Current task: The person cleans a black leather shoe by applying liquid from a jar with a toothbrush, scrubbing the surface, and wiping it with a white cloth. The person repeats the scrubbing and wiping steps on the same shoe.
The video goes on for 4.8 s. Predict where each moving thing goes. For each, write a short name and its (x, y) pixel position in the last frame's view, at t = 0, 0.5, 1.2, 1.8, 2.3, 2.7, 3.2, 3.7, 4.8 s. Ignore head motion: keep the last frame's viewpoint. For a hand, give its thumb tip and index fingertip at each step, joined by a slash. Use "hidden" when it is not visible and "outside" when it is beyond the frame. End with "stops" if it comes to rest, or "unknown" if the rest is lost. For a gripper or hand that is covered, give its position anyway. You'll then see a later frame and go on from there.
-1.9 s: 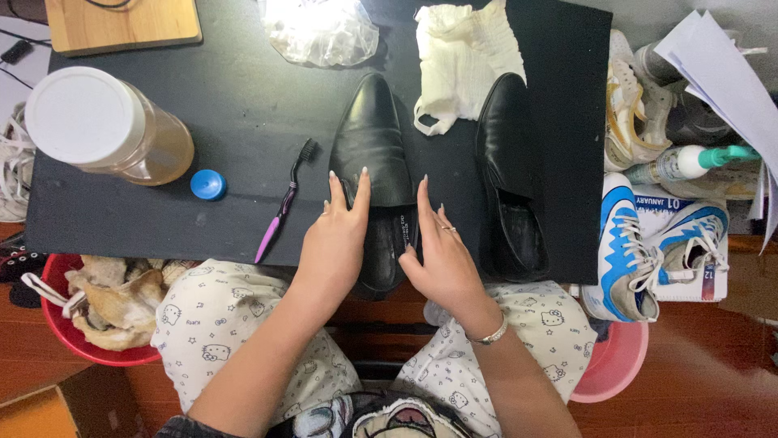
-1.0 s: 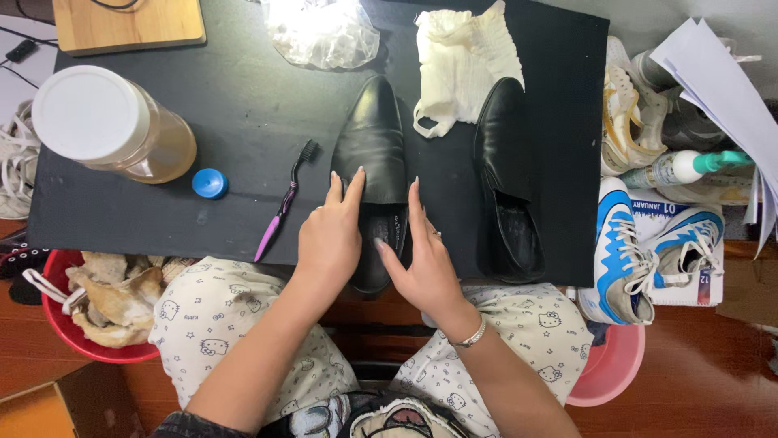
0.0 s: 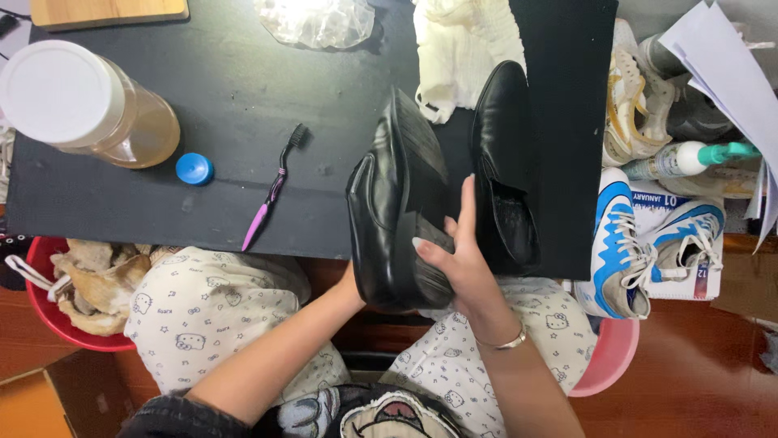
black leather shoe: (399, 204) (402, 192) (364, 183) (385, 186) (375, 192) (363, 196) (347, 215) stops
clear plastic jar: (126, 122) (126, 122) (126, 122) (126, 122) (126, 122) (117, 119) (229, 117) (350, 143) (320, 174)
white jar lid: (56, 92) (56, 92) (56, 92) (56, 92) (56, 92) (61, 89) (273, 109) (403, 151) (370, 172)
left hand: (399, 232)/(408, 213) (358, 216)/(358, 206) (373, 227)/(339, 166) (411, 271)/(417, 251) (261, 183)/(244, 146) (166, 135)/outside (266, 162)/(189, 66) (368, 194)/(361, 112) (333, 218)/(342, 122)
right hand: (419, 242)/(468, 181) (425, 215)/(465, 181) (435, 205)/(423, 182) (408, 216)/(430, 168) (433, 206)/(426, 165) (424, 200)/(421, 164) (420, 224)/(422, 154) (369, 198)/(413, 97) (384, 200)/(339, 192)

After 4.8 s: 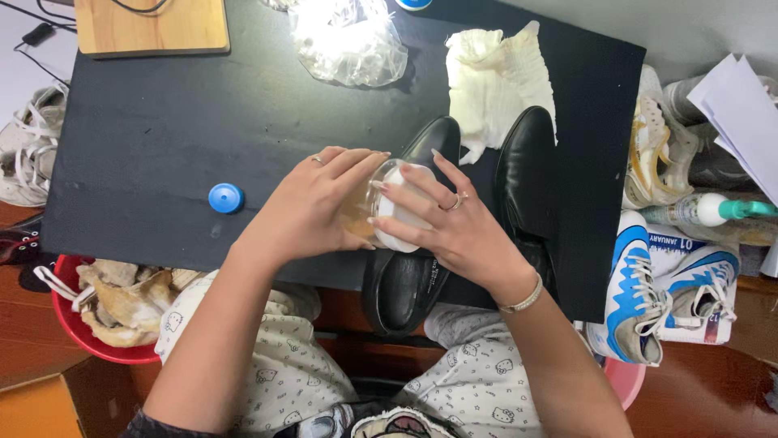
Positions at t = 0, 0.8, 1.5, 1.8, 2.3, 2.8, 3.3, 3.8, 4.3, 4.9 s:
black leather shoe: (528, 195) (528, 195) (528, 195) (528, 195) (528, 229) (543, 227) (519, 230) stops
clear plastic jar: (353, 201) (363, 199) (337, 162) (338, 160) (328, 148) (332, 152) (267, 110) (269, 104) (272, 110) (278, 108)
white jar lid: (407, 207) (443, 209) (478, 201) (484, 172) (486, 160) stops
purple and black toothbrush: (294, 221) (294, 221) (294, 221) (294, 221) (294, 221) (294, 221) (294, 221) (288, 219) (326, 195) (364, 196)
left hand: (365, 246)/(382, 156) (359, 230)/(368, 148) (348, 198)/(330, 120) (345, 198)/(309, 110) (353, 190)/(292, 100) (345, 186)/(290, 99) (311, 137)/(226, 82) (302, 158)/(198, 100) (283, 163)/(228, 112) (325, 149)/(241, 91)
right hand: (414, 230)/(375, 223) (420, 251)/(418, 203) (459, 233)/(496, 216) (460, 201)/(497, 175) (512, 193)/(562, 115) (501, 171)/(534, 107) (336, 299)/(313, 275) (275, 256)/(287, 241) (315, 225)/(325, 212) (387, 226)/(378, 203)

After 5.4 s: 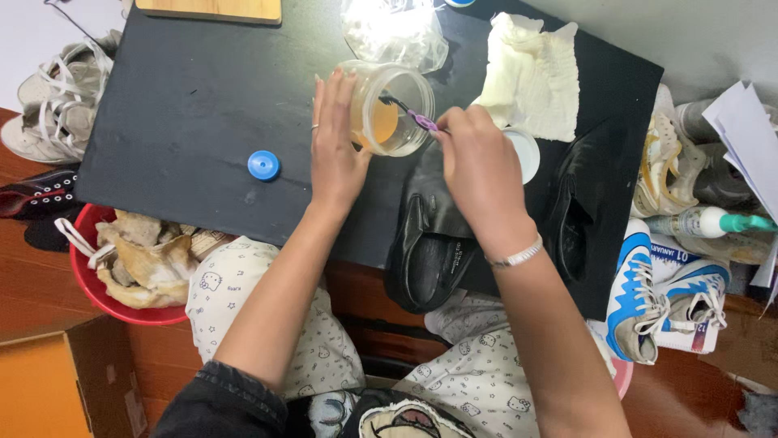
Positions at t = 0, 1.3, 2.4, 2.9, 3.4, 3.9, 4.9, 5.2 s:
clear plastic jar: (383, 109) (372, 93) (382, 100) stops
purple and black toothbrush: (425, 123) (502, 178) (517, 210) (527, 212) (530, 213) (538, 209) (502, 213) (505, 211)
left hand: (376, 146)/(351, 77) (390, 139)/(330, 67) (445, 213)/(446, 203) (451, 189)/(449, 184) (460, 175)/(462, 173) (423, 173)/(427, 172) (269, 164)/(280, 122) (364, 212)/(355, 206)
right hand: (438, 135)/(444, 130) (539, 185)/(526, 186) (544, 232)/(538, 222) (556, 233)/(550, 223) (557, 233)/(550, 224) (566, 231)/(557, 223) (530, 232)/(521, 223) (534, 233)/(527, 220)

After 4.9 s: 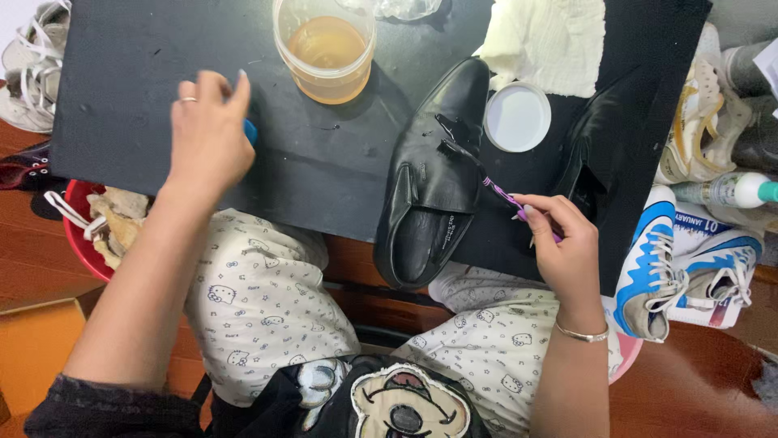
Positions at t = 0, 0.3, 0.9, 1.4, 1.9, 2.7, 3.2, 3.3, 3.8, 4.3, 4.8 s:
black leather shoe: (434, 174) (434, 174) (426, 169) (390, 178) (382, 167) (387, 178) (383, 189) (383, 190) (385, 187) (387, 161) (382, 161)
purple and black toothbrush: (492, 185) (495, 183) (501, 182) (510, 187) (416, 205) (417, 197) (439, 188) (486, 176) (453, 196) (431, 184) (485, 154)
left hand: (229, 129)/(236, 78) (324, 187)/(313, 179) (416, 192)/(429, 187) (400, 206)/(401, 214) (372, 178)/(384, 172) (379, 210)/(385, 204) (382, 219)/(377, 224) (382, 216)/(376, 226) (386, 216)/(386, 208) (377, 171)/(382, 153) (371, 178)/(383, 161)
right hand: (525, 208)/(516, 196) (531, 209)/(522, 194) (525, 206)/(520, 191) (526, 222)/(531, 189) (426, 237)/(426, 203) (433, 230)/(435, 197) (443, 223)/(446, 189) (469, 207)/(478, 174) (449, 222)/(457, 191) (439, 213)/(441, 182) (474, 187)/(483, 150)

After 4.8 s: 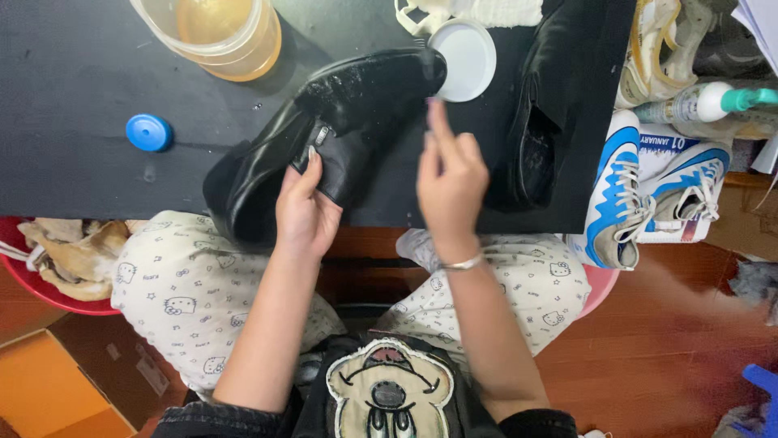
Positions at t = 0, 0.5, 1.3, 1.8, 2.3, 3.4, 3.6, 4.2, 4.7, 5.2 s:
black leather shoe: (325, 134) (327, 142) (321, 122) (323, 126) (310, 129) (306, 120) (303, 122) (308, 128) (310, 131) (315, 145)
purple and black toothbrush: (432, 109) (408, 118) (381, 172) (402, 159) (384, 187) (401, 176) (384, 187) (371, 198) (362, 185) (367, 168)
left hand: (313, 157)/(323, 134) (322, 166)/(332, 143) (293, 120)/(319, 106) (294, 127)/(318, 111) (281, 139)/(307, 125) (268, 138)/(284, 119) (265, 137)/(282, 116) (278, 138)/(292, 122) (282, 141)/(298, 126) (255, 167)/(308, 129)
right hand: (426, 149)/(427, 105) (425, 153)/(422, 111) (391, 194)/(390, 158) (392, 181)/(408, 146) (381, 215)/(390, 184) (400, 199)/(404, 164) (389, 218)/(388, 186) (376, 227)/(377, 195) (364, 204)/(369, 168) (388, 205)/(371, 170)

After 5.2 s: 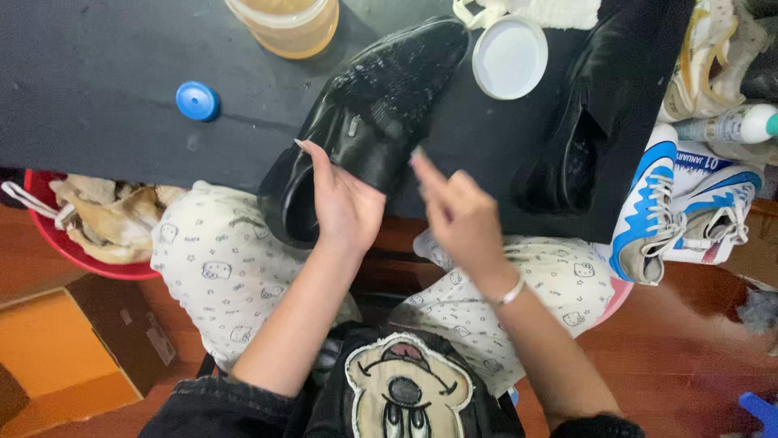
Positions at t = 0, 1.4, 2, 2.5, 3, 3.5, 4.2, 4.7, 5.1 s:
black leather shoe: (362, 124) (379, 161) (387, 195) (387, 182) (384, 122) (385, 123) (390, 121) (383, 119) (381, 113)
purple and black toothbrush: (413, 152) (382, 195) (399, 221) (470, 167) (432, 155) (461, 142) (435, 169) (439, 167) (422, 175)
left hand: (304, 139)/(356, 108) (360, 232)/(390, 185) (424, 280)/(423, 217) (403, 251)/(410, 219) (313, 90)/(386, 85) (321, 89)/(386, 87) (304, 78)/(388, 86) (308, 78)/(386, 84) (306, 77)/(374, 74)
right hand: (427, 191)/(419, 154) (416, 225)/(395, 188) (441, 256)/(417, 215) (461, 205)/(462, 172) (442, 189)/(437, 158) (450, 179)/(459, 143) (429, 181)/(452, 147) (420, 183)/(442, 151) (406, 191)/(429, 156)

